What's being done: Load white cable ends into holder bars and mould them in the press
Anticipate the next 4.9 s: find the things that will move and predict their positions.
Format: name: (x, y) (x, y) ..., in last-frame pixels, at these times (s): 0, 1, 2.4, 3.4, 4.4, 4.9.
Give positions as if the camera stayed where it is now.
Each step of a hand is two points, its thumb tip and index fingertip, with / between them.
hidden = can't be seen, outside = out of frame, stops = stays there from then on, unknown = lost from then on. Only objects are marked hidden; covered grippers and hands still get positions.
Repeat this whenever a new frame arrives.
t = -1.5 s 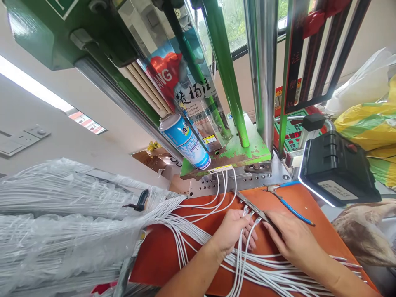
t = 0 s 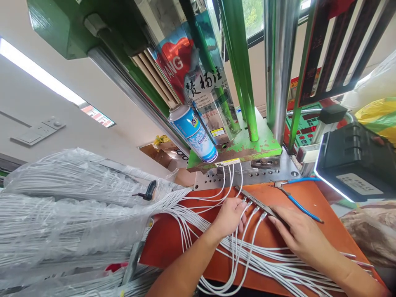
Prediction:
metal holder bar: (261, 205) (257, 207) (254, 206) (251, 207) (248, 205) (253, 209)
bunch of four white cables: (231, 180) (231, 180) (231, 180) (227, 180) (225, 180) (229, 171)
left hand: (248, 202)/(245, 215) (247, 208)/(244, 211) (260, 225)/(260, 231) (236, 166)/(240, 170) stops
right hand: (273, 219)/(268, 215) (271, 220)/(266, 214) (269, 219)/(267, 220) (268, 215)/(261, 209) (269, 213)/(262, 207) unknown

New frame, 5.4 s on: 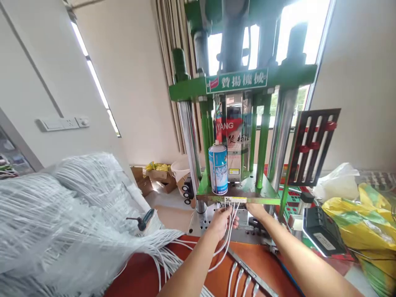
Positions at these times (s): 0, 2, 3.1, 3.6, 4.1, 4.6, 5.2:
metal holder bar: (252, 275) (252, 275) (252, 275) (252, 275) (252, 275) (252, 275) (247, 261)
bunch of four white cables: (230, 219) outside outside outside outside outside hidden
left hand: (236, 204)/(236, 214) (242, 290)/(252, 284) outside/(255, 292) outside/(264, 288) outside/(263, 290) (245, 294)/(251, 284) outside

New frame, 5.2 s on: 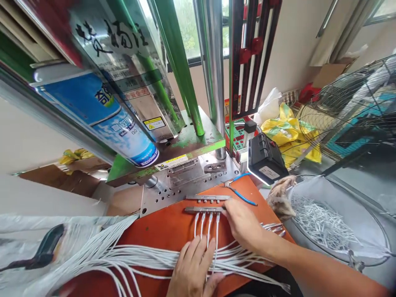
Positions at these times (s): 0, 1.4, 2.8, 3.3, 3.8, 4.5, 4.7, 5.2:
bunch of four white cables: (206, 235) (189, 185) (192, 188) stops
bunch of four white cables: hidden hidden hidden hidden hidden (207, 245) (203, 245) (198, 246)
left hand: (223, 277)/(217, 245) (185, 177)/(189, 167) unknown

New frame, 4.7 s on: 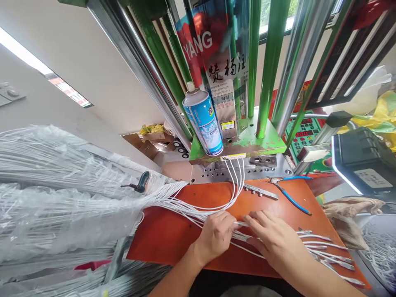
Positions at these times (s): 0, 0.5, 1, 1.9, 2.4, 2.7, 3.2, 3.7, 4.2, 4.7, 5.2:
metal holder bar: (260, 191) (260, 191) (260, 191) (258, 194) (266, 196) (264, 196) (269, 196) (267, 199) (265, 197) (264, 201) (266, 203)
bunch of four white cables: (241, 224) (239, 222) (266, 266) (244, 216) (253, 221) (252, 221) (254, 221) (253, 219) (251, 220) (253, 224) (253, 226)
left hand: (236, 224)/(234, 232) (222, 223)/(224, 226) outside (265, 197)/(258, 203) (273, 206)/(267, 215) (269, 207)/(265, 216) (269, 202)/(264, 214) (268, 200)/(264, 213) (259, 206)/(251, 204) (265, 205)/(252, 199) (261, 206)/(255, 212)
right hand: (255, 229)/(245, 223) (255, 229)/(266, 241) (282, 264)/(294, 278) (272, 200)/(270, 205) (277, 210)/(275, 212) (278, 210)/(274, 208) (280, 208)/(275, 207) (279, 213)/(274, 212) (280, 212)/(276, 210) (279, 214)/(277, 216) (280, 215)/(277, 215)

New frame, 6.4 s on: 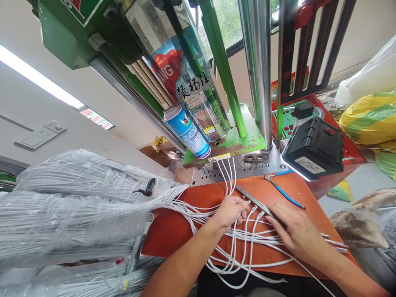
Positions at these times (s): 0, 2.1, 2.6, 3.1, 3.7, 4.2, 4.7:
metal holder bar: hidden hidden hidden hidden (247, 166) (240, 191) (248, 190)
bunch of four white cables: (228, 173) (225, 169) (225, 169) (221, 167) (233, 205) (240, 227) (256, 239)
white plastic moulding runner: hidden hidden hidden hidden (234, 189) (249, 211) (288, 244)
left hand: (252, 200)/(249, 212) (220, 162)/(221, 164) (222, 156)/(228, 158) (220, 155)/(226, 158) (228, 202)/(242, 209) (235, 237)/(246, 248) (244, 241)/(250, 250)
right hand: (268, 217)/(272, 223) (234, 148)/(234, 142) unknown

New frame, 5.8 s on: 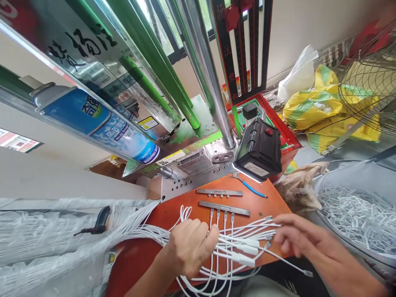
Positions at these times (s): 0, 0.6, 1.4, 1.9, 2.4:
bunch of four white cables: (224, 246) (212, 250) hidden hidden hidden
bunch of four white cables: (222, 225) (222, 225) (224, 225) (201, 168) (201, 174)
left hand: (207, 240)/(218, 229) (197, 241)/(207, 233) (243, 260)/(232, 238) (204, 177)/(201, 179) (192, 169)/(192, 158)
right hand: (288, 227)/(275, 223) (234, 224)/(241, 236) (239, 212)/(234, 210) unknown

